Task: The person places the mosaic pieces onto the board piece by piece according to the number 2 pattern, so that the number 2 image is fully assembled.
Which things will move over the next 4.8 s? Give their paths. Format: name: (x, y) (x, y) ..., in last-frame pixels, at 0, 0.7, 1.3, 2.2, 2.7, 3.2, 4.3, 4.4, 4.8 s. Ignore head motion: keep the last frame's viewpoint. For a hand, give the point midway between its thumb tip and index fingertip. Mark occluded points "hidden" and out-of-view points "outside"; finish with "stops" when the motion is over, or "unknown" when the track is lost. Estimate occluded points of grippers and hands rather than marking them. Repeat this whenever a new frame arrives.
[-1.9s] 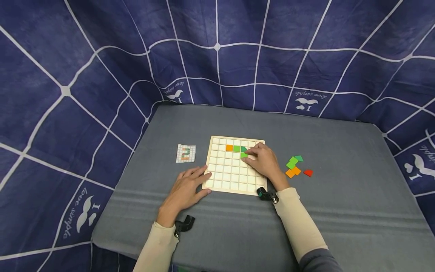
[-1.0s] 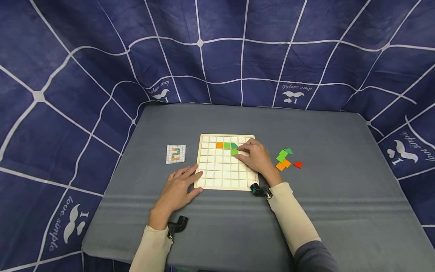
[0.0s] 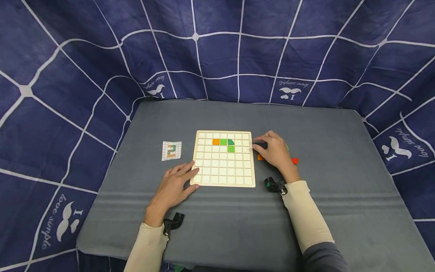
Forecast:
dark green quarter-circle tile: (285, 148) (285, 148) (285, 148) (284, 145) (285, 144) (279, 142) (248, 149) (246, 150) (237, 153)
right hand: (252, 144) (273, 147) (285, 148) (286, 146) (285, 144) (279, 143) (246, 151) (243, 152) (235, 154)

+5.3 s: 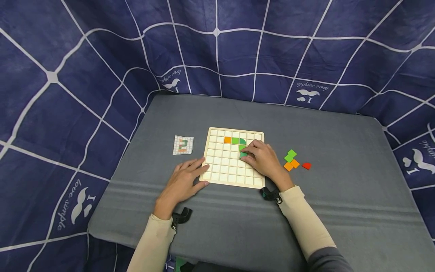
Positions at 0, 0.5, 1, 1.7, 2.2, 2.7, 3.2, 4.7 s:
right hand: (239, 156) (238, 156) (238, 156) (240, 157) (240, 157) (246, 151) (264, 142) (295, 152)

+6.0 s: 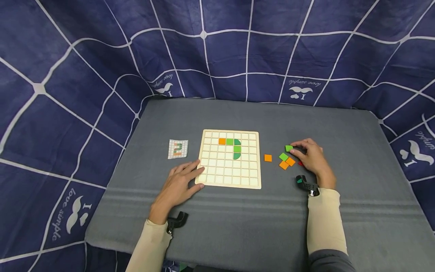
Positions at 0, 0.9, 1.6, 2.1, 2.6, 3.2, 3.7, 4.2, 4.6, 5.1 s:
light green square tile: (289, 148) (290, 135) (263, 140) (246, 142) (233, 148) (230, 151) (228, 154) stops
right hand: (291, 148) (292, 135) (264, 140) (245, 143) (232, 149) (228, 152) (227, 155) stops

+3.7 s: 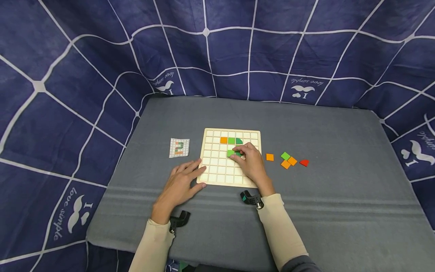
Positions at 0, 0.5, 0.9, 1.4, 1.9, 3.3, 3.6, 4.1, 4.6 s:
right hand: (229, 154) (229, 155) (229, 156) (229, 155) (229, 156) (282, 155) (301, 159) (306, 161) (307, 162)

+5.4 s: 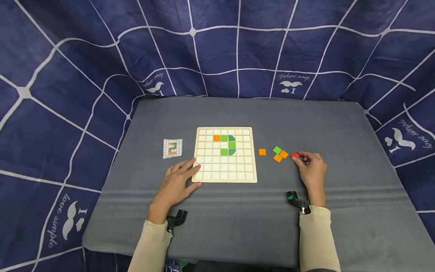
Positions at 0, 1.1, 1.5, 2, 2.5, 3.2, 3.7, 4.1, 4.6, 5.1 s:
red quarter-circle tile: (296, 155) (277, 152) (260, 147) (240, 146) (225, 148) (216, 151) stops
right hand: (297, 156) (277, 152) (260, 146) (239, 145) (222, 148) (214, 152) stops

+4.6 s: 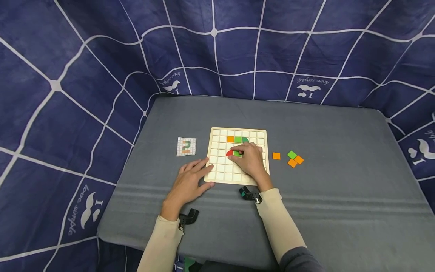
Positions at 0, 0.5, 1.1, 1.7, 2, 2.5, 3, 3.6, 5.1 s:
right hand: (227, 154) (228, 153) (248, 150) (274, 146) (286, 148) (294, 153) (293, 154) (293, 154) (290, 151)

